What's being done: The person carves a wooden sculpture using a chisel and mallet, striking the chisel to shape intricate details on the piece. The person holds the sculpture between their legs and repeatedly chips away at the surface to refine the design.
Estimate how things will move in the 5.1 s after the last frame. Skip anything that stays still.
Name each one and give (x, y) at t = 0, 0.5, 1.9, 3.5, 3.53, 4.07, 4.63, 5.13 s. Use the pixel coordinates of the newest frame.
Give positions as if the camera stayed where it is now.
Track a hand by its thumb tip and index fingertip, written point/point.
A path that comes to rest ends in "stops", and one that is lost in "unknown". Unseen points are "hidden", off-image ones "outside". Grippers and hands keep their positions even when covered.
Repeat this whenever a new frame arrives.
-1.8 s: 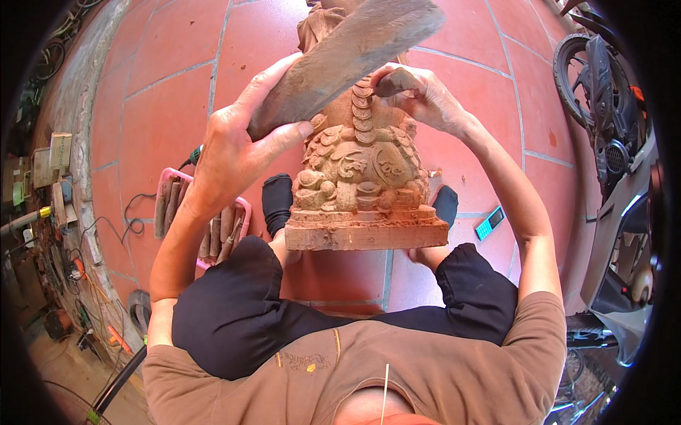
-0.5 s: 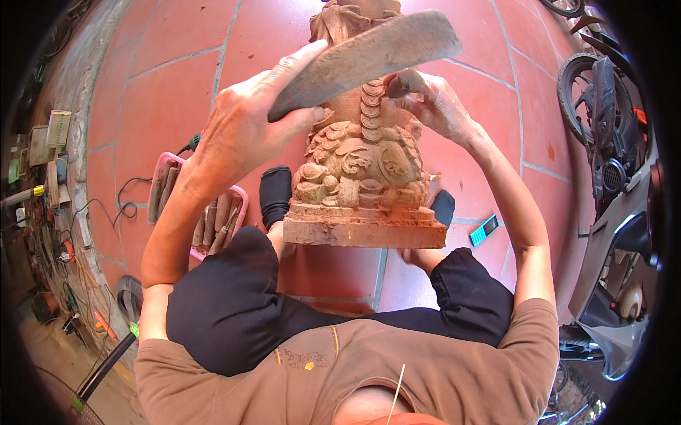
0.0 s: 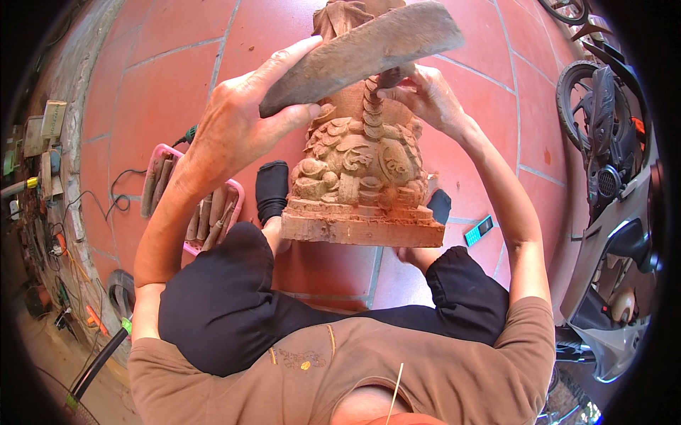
flat wooden mallet: (340, 61) (347, 76) (337, 69) (304, 81) (304, 80) (307, 77) (292, 89) (284, 100)
dark-handled chisel: (389, 78) (388, 88) (377, 79) (422, 102) (421, 103) (423, 101) (422, 90) (415, 103)
left hand: (313, 109)/(316, 39) (314, 120)/(319, 53) (316, 115)/(312, 52) (303, 114)/(293, 61) stops
right hand: (383, 93)/(381, 74) (383, 93)/(380, 73) (369, 87)/(375, 68) (406, 97)/(407, 98) (406, 99)/(407, 100) (407, 99)/(407, 102) (414, 87)/(409, 92) (412, 97)/(409, 100)

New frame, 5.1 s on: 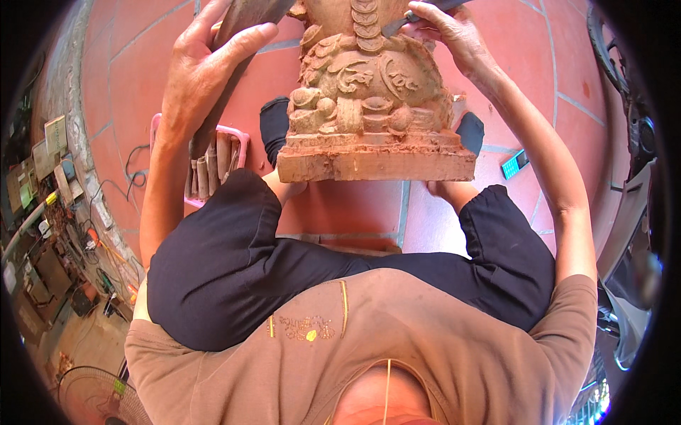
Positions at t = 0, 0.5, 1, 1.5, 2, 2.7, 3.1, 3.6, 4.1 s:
flat wooden mallet: (240, 32) (241, 12) (232, 24) (212, 100) (208, 112) (206, 112) (226, 27) (240, 15) outside
dark-handled chisel: (421, 12) outside (421, 15) (419, 19) (420, 18) (421, 15) (447, 5) outside outside
left hand: (265, 35)/outside (251, 39)/outside (252, 35)/outside (257, 34)/outside (250, 37)/outside (246, 39)/outside (240, 44)/(223, 4) (249, 41)/outside (250, 45)/outside
right hand: (415, 4)/(414, 9) outside/(425, 3) (418, 7)/(414, 13) (422, 4)/(418, 12) (420, 5)/(417, 12) (419, 5)/(417, 11) (435, 3)/(430, 7) (405, 5)/outside (375, 18)/outside

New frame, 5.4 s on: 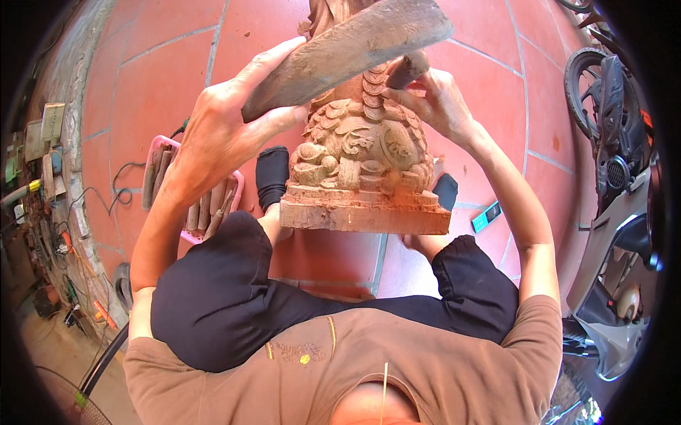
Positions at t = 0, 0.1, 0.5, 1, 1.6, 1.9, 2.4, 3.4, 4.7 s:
flat wooden mallet: (325, 62) (321, 54) (310, 52) (297, 55) (313, 56) (314, 58) (307, 72) (323, 69) (342, 69)
dark-handled chisel: (404, 72) (406, 70) (371, 64) (365, 64) (399, 70) (376, 77) (362, 85) (403, 85) (409, 84)
left hand: (296, 115)/(297, 46) (292, 112)/(293, 42) (288, 107)/(282, 37) (284, 109)/(280, 43) (290, 110)/(288, 45) (290, 114)/(290, 46) (284, 125)/(281, 60) (303, 122)/(301, 53) (313, 122)/(318, 52)
right hand: (387, 93)/(389, 78) (388, 92)/(390, 76) (359, 84)/(363, 60) (358, 83)/(361, 61) (380, 95)/(386, 79) (363, 102)/(368, 82) (358, 103)/(366, 81) (387, 108)/(385, 93) (398, 106)/(392, 87)

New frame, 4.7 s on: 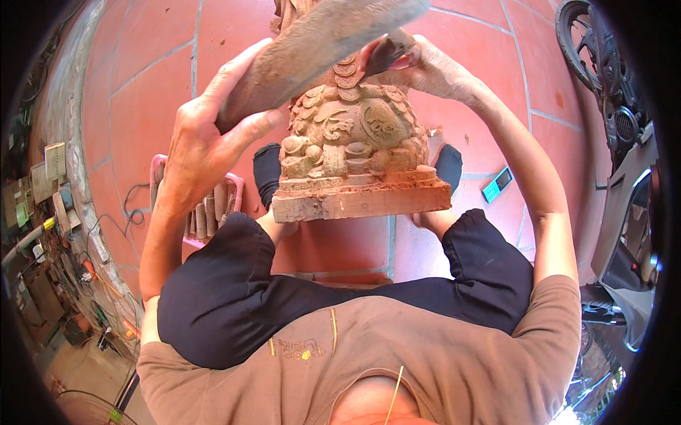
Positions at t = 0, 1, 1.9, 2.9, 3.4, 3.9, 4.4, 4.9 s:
flat wooden mallet: (293, 58) (273, 41) (323, 48) outside (421, 4) outside (395, 0) outside
dark-handled chisel: (381, 57) (435, 46) (404, 47) (404, 50) (407, 51) (421, 50) (389, 44) (404, 47)
left hand: (275, 117)/(265, 48) (265, 103)/(255, 41) (327, 82)/(321, 32) (384, 11)/outside (395, 19)/outside (381, 25)/outside (383, 25)/outside (376, 17)/outside
right hand: (374, 82)/(364, 64) (421, 59)/(417, 44) (394, 60)/(384, 42) (395, 64)/(387, 48) (394, 64)/(386, 48) (409, 62)/(399, 47) (382, 60)/(374, 45) (393, 64)/(383, 47)

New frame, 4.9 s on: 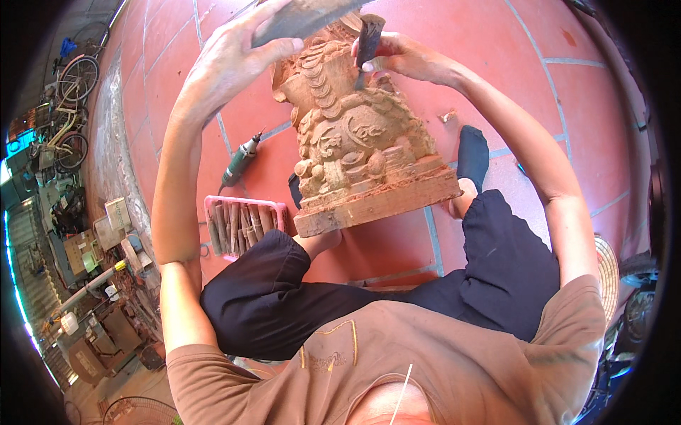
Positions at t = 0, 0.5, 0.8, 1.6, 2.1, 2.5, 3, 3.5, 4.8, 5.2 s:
flat wooden mallet: (293, 21) (250, 47) (240, 55) (241, 54) (258, 67) (239, 76) (251, 53) (261, 72) (250, 70) (232, 79)
dark-handled chisel: (367, 48) (340, 53) (332, 57) (332, 53) (331, 51) (361, 49) (335, 59) (332, 59) (333, 60) (342, 49)
left hand: (296, 47)/outside (279, 56)/(264, 5) (261, 70)/(247, 29) (263, 55)/(250, 19) (266, 66)/(257, 32) (252, 79)/(245, 51) (245, 83)/(237, 48) (260, 88)/(246, 49) (254, 82)/(247, 46) (241, 86)/(236, 54)
right hand: (362, 69)/(350, 56) (338, 71)/(330, 61) (338, 73)/(333, 63) (331, 69)/(326, 61) (330, 70)/(327, 61) (354, 63)/(345, 54) (333, 76)/(322, 64) (334, 74)/(325, 65) (334, 77)/(323, 67) (340, 67)/(327, 56)

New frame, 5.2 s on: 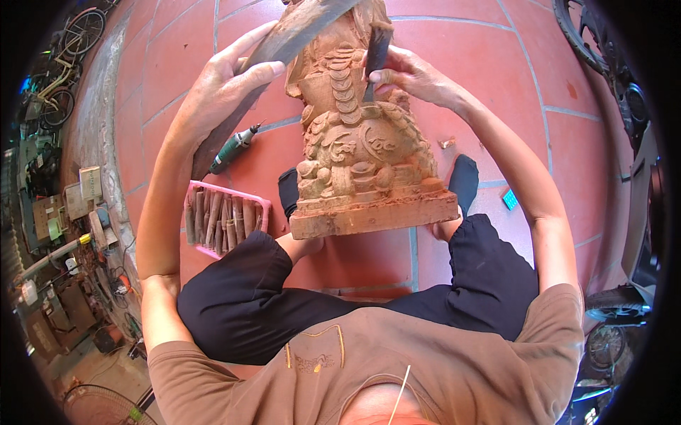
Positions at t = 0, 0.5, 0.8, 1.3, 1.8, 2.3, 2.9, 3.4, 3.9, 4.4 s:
flat wooden mallet: (268, 58) (294, 63) (305, 60) (272, 71) (280, 109) (284, 121) (288, 122) stops
dark-handled chisel: (376, 60) (360, 68) (358, 67) (389, 50) (381, 77) (373, 71) (377, 76) (368, 80) (396, 70) (423, 33)
left hand: (279, 68)/(276, 34) (294, 77)/(288, 34) (302, 69)/(299, 21) (273, 87)/(268, 46) (288, 122)/(278, 88) (295, 142)/(280, 110) (298, 144)/(284, 115) (299, 145)/(286, 116) stops
right hand: (370, 77)/(358, 63) (358, 86)/(345, 69) (355, 88)/(350, 73) (376, 73)/(376, 59) (373, 94)/(373, 80) (361, 96)/(362, 84) (368, 101)/(363, 86) (367, 96)/(367, 83) (371, 96)/(374, 84) (393, 57)/(394, 47)

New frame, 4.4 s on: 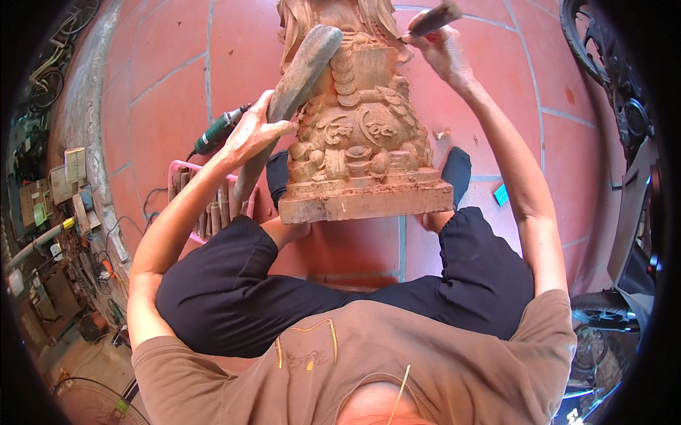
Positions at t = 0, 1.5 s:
dark-handled chisel: (429, 22) (361, 56)
right hand: (395, 43)/(397, 33) (359, 84)/(359, 71)

